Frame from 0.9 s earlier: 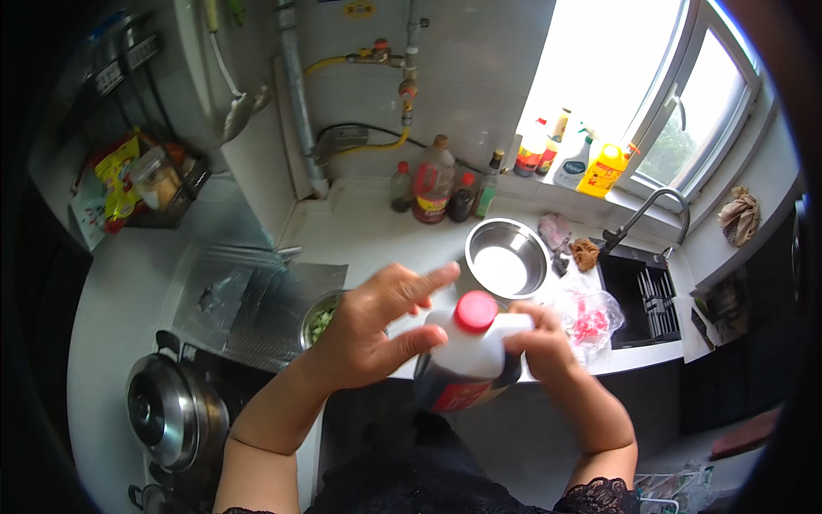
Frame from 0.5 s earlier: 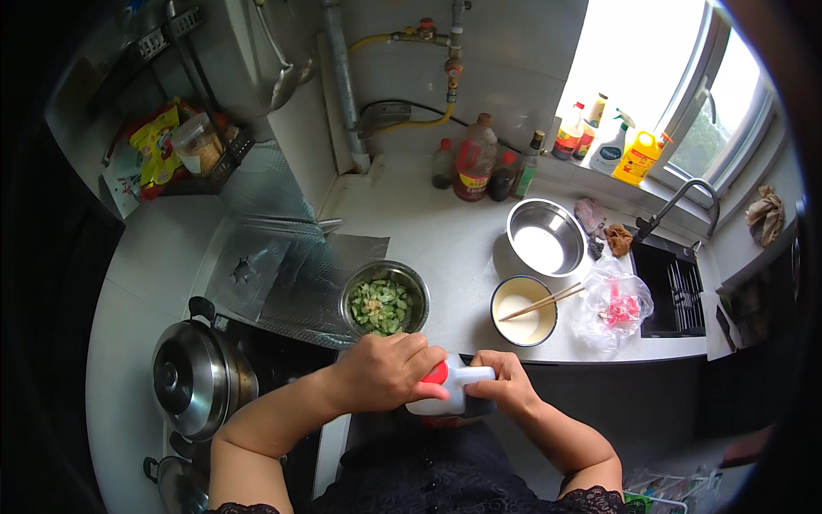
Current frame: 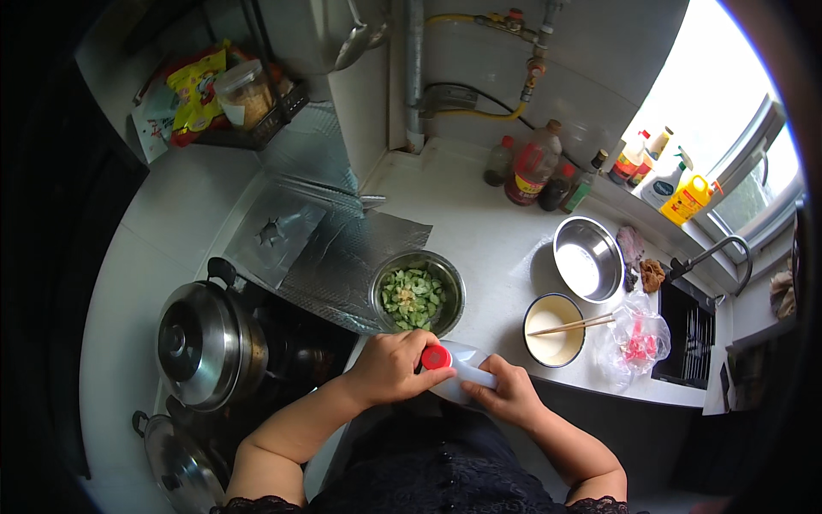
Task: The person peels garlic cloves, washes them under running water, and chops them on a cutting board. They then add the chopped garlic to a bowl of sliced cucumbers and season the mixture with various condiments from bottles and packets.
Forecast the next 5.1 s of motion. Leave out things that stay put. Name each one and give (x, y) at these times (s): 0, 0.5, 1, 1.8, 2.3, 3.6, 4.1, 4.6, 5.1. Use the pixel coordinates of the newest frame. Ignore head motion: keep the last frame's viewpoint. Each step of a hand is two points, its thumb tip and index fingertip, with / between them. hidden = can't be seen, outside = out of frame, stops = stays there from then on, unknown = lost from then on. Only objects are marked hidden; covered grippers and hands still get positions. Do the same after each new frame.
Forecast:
large soy sauce jug: (459, 375) (444, 362) (455, 356) (462, 347) (451, 334) (559, 225) (633, 182) (633, 199) (615, 196)
red jug cap: (435, 359) (364, 318) (412, 375) (421, 363) (376, 312) (574, 185) (647, 162) (641, 180) (623, 174)
left hand: (451, 373)/(436, 345) (381, 320)/(384, 312) (428, 355)/(430, 333) (435, 346)/(438, 329) (413, 322)/(408, 304) (534, 216)/(550, 190) (630, 193)/(620, 145) (616, 209)/(614, 179) (604, 205)/(596, 183)
right hand: (465, 387)/(482, 377) (450, 361)/(470, 348) (451, 332)/(471, 321) (450, 317)/(473, 305) (467, 319)/(487, 311) (543, 227)/(549, 225) (637, 184)/(634, 194) (648, 195)/(643, 201) (629, 190)/(622, 196)

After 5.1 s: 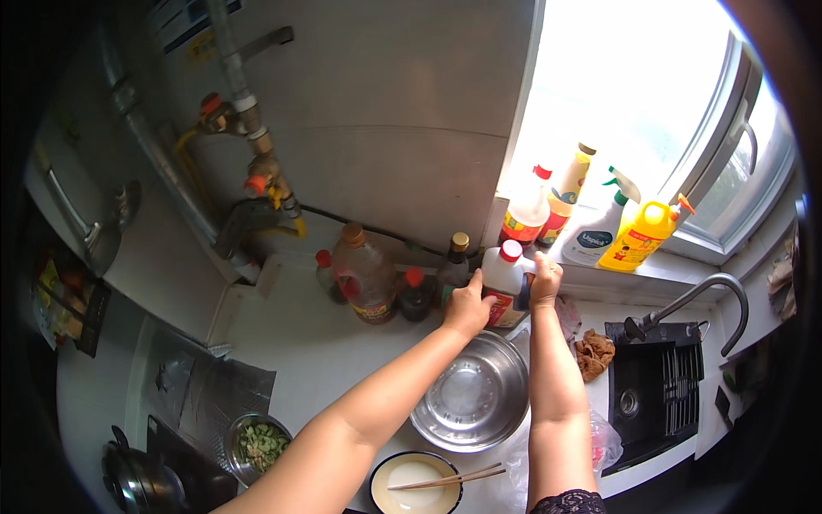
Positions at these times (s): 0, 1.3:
large soy sauce jug: (505, 285) (458, 338)
red jug cap: (511, 251) (482, 285)
left hand: (491, 300)/(478, 268) (254, 471)/(253, 466)
right hand: (538, 255)/(529, 266) (314, 460)/(314, 458)

